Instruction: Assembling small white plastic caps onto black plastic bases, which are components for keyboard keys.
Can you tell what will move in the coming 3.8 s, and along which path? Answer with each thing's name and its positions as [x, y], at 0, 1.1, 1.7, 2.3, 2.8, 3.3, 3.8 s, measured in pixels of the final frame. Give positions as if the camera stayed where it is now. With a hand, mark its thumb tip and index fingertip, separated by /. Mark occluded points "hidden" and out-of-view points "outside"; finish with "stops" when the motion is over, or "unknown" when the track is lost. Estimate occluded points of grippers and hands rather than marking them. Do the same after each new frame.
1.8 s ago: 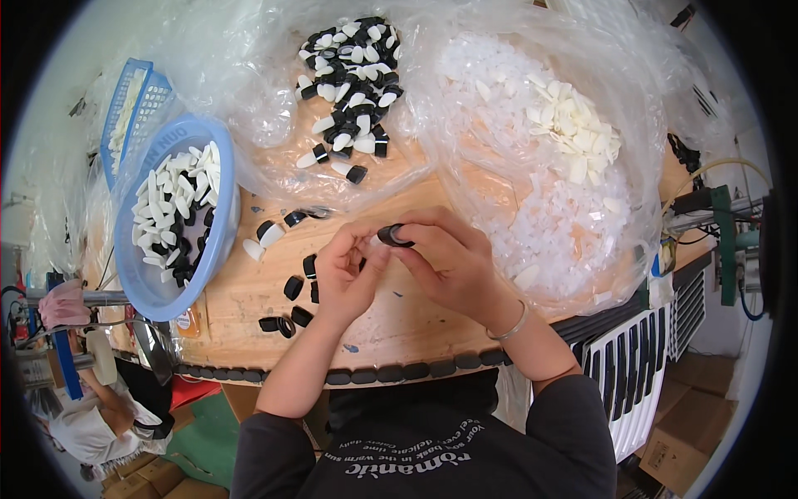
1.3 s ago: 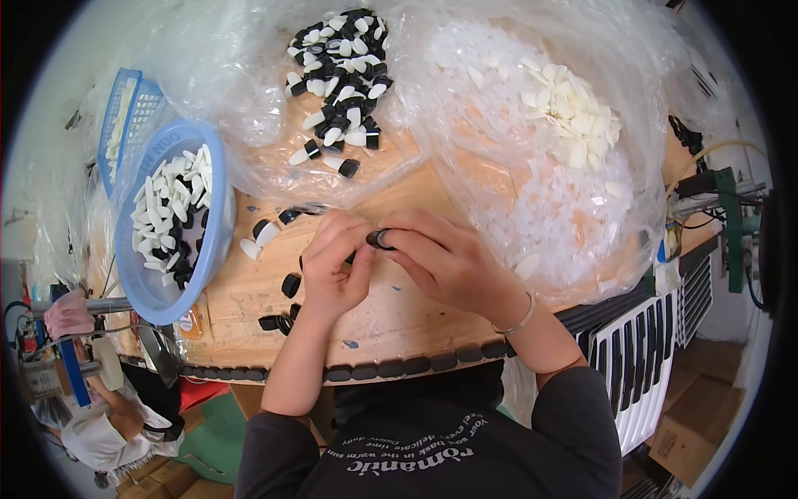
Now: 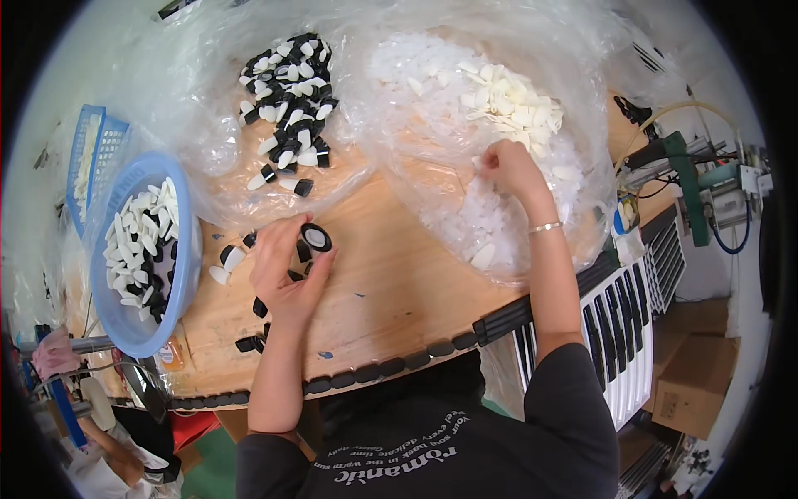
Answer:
black oval plastic base: [315, 237] [340, 247] [340, 246] [342, 248] [324, 234] [343, 239] [351, 249]
left hand: [326, 247]/[303, 217] [352, 256]/[330, 235] [345, 253]/[328, 228] [342, 250]/[331, 230] [331, 244]/[312, 217] [348, 250]/[332, 224] [354, 258]/[344, 235]
right hand: [484, 168]/[489, 162] [355, 246]/[359, 243] [343, 251]/[333, 239] [338, 247]/[335, 240] [447, 127]/[448, 126] [369, 221]/[366, 221] [349, 247]/[357, 244]

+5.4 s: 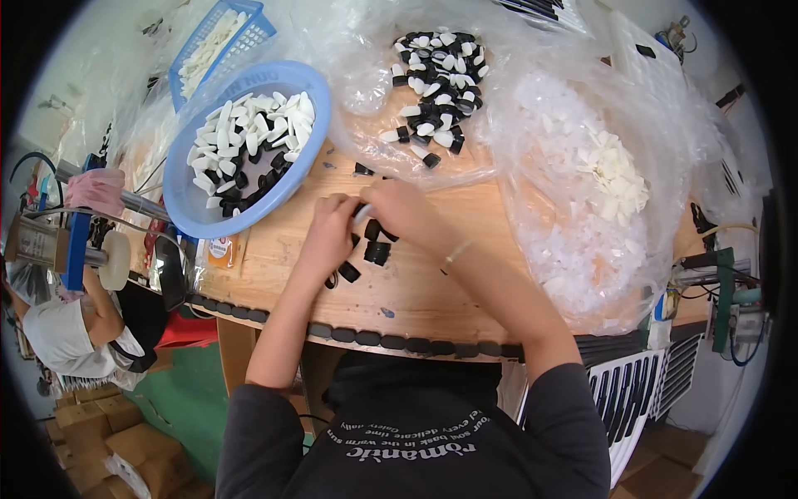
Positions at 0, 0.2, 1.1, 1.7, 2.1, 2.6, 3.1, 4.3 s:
black oval plastic base: hidden hidden [450, 208] [459, 204] [464, 198] [463, 204] [466, 209] [469, 216]
white plastic cap: [363, 215] [422, 215] [461, 211] [475, 211] [475, 201] [469, 208] [464, 213] hidden
left hand: [346, 220]/[356, 199] [392, 239]/[398, 216] [447, 222]/[451, 200] [439, 213]/[443, 211] [443, 206]/[442, 205] [444, 209]/[449, 202] [444, 215]/[450, 207] [443, 224]/[451, 214]
right hand: [370, 207]/[370, 201] [429, 216]/[430, 209] [469, 222]/[467, 213] [463, 220]/[456, 209] [465, 216]/[488, 187] [461, 226]/[475, 206] [460, 227]/[472, 209] [460, 233]/[467, 222]

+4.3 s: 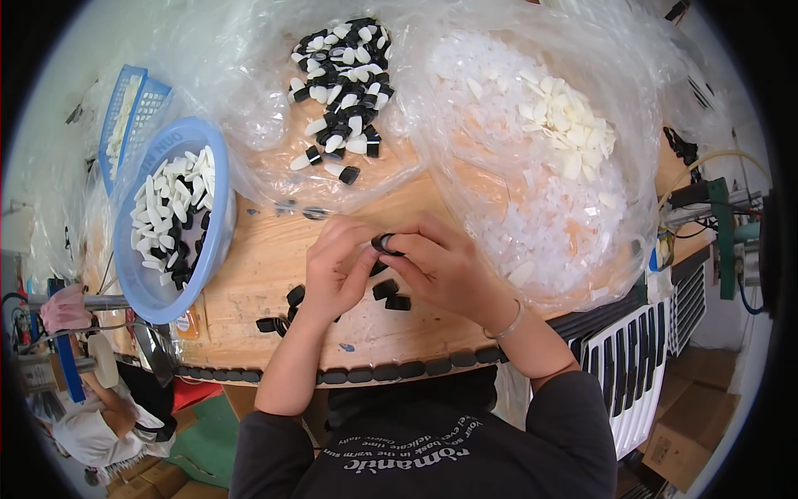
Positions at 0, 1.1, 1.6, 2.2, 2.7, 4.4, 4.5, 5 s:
black oval plastic base: [387, 245] [382, 243] [336, 233] [381, 239] [383, 243] [389, 243] [362, 237] [374, 236]
white plastic cap: hidden hidden [336, 233] [380, 240] [384, 242] [388, 243] [361, 237] [372, 236]
left hand: [374, 248]/[378, 237] [374, 249]/[367, 221] [353, 245]/[332, 212] [384, 250]/[369, 222] [388, 250]/[374, 225] [392, 254]/[381, 224] [382, 251]/[362, 214] [386, 252]/[368, 219]
right hand: [390, 259]/[392, 246] [384, 259]/[394, 251] [502, 171]/[511, 156] [437, 218]/[434, 197] [400, 250]/[397, 234] [420, 204]/[411, 206] [488, 132]/[485, 130] [452, 171]/[449, 169]

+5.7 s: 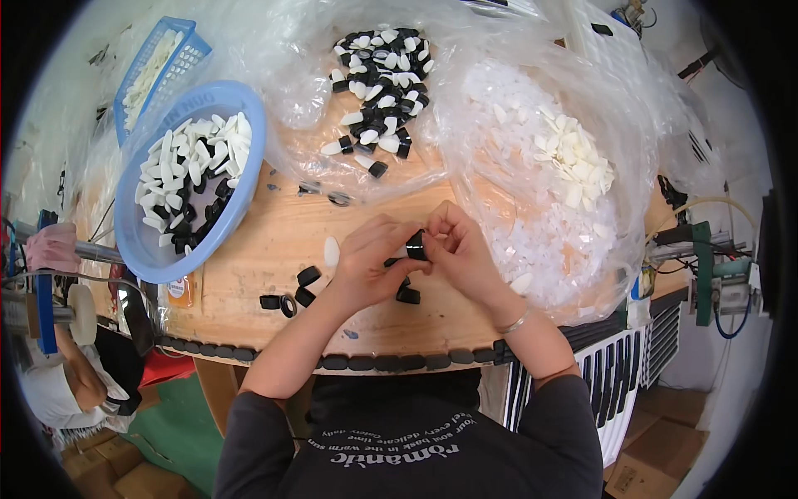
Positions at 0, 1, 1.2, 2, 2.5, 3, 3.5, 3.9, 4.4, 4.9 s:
black oval plastic base: [308, 188] [308, 188] [314, 189] [347, 214] [368, 209] [386, 224] [392, 226] [404, 212] stops
white plastic cap: [330, 252] [330, 252] [330, 252] [330, 252] [399, 223] [397, 232] [403, 234] [424, 215] [421, 220] [417, 216]
left hand: [422, 263]/[419, 225] [301, 193]/[299, 184] [313, 196]/[312, 183] [337, 228]/[336, 216] [366, 219]/[366, 185] [385, 237]/[388, 200] [389, 237]/[395, 211] [390, 230]/[392, 209] [387, 227]/[390, 218] [386, 222]/[390, 221]
right hand: [418, 239]/[426, 234] [387, 155]/[396, 140] [357, 219]/[360, 208] [364, 251]/[364, 246] [406, 232]/[395, 220] [408, 241]/[400, 231] [404, 244]/[397, 230] [406, 229]/[401, 215] [406, 228]/[398, 214] [413, 228]/[430, 200]

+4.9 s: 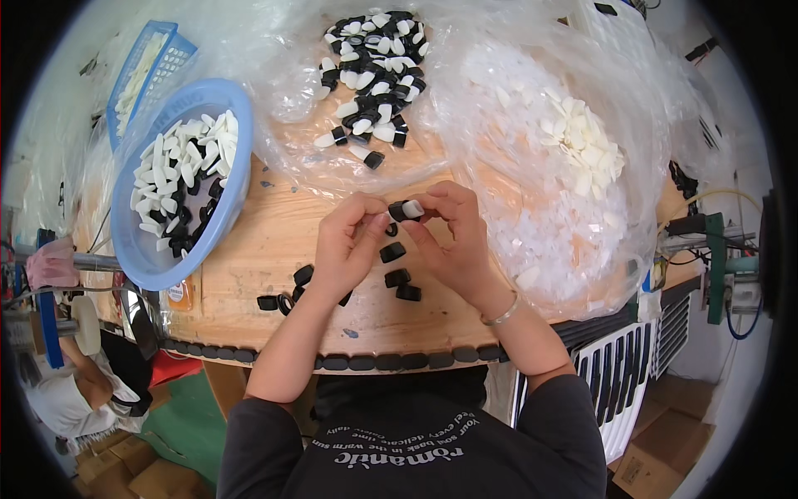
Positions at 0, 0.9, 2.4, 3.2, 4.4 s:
black oval plastic base: [400, 211] [399, 224] [365, 215] [391, 219] [394, 225]
white plastic cap: [413, 210] [398, 224] [363, 215] [390, 219] [392, 225]
left hand: [381, 216]/[385, 215] [387, 231]/[388, 218] [380, 229]/[366, 193] [387, 235]/[385, 199] [393, 235]/[384, 207]
right hand: [410, 222]/[426, 192] [407, 235]/[412, 220] [504, 153]/[507, 146] [543, 176]/[546, 170] [405, 246]/[410, 232]

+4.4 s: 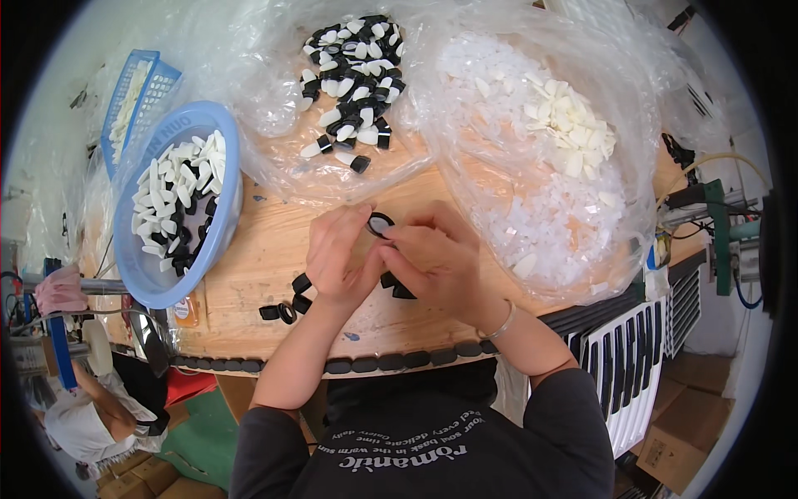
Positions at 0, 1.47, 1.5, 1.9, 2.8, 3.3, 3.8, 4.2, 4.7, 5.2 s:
black oval plastic base: [380, 225] [375, 217] [376, 217] [390, 224] [398, 239] [409, 204] [404, 142] hidden hidden hidden
white plastic cap: [379, 225] [374, 217] [374, 217] hidden hidden [390, 213] [386, 151] hidden hidden hidden
white plastic cap: [483, 86] [483, 86] [483, 86] [483, 86] [483, 86] [483, 86] [483, 86] [483, 86] [481, 88] [451, 128]
left hand: [383, 235]/[368, 208] [382, 230]/[368, 197] [384, 231]/[369, 199] [393, 237]/[385, 209] [395, 246]/[397, 214] [380, 220]/[382, 209] [348, 201]/[347, 199] [371, 232]/[386, 213] [373, 225]/[374, 205] [379, 229]/[376, 208]
right hand: [393, 245]/[395, 230] [501, 129]/[506, 117] [499, 128]/[502, 117] [402, 222]/[400, 212] [401, 226]/[392, 215] [409, 213]/[402, 193] [404, 155]/[410, 130] [514, 125]/[517, 113] [491, 110]/[487, 103] [450, 139]/[449, 128]

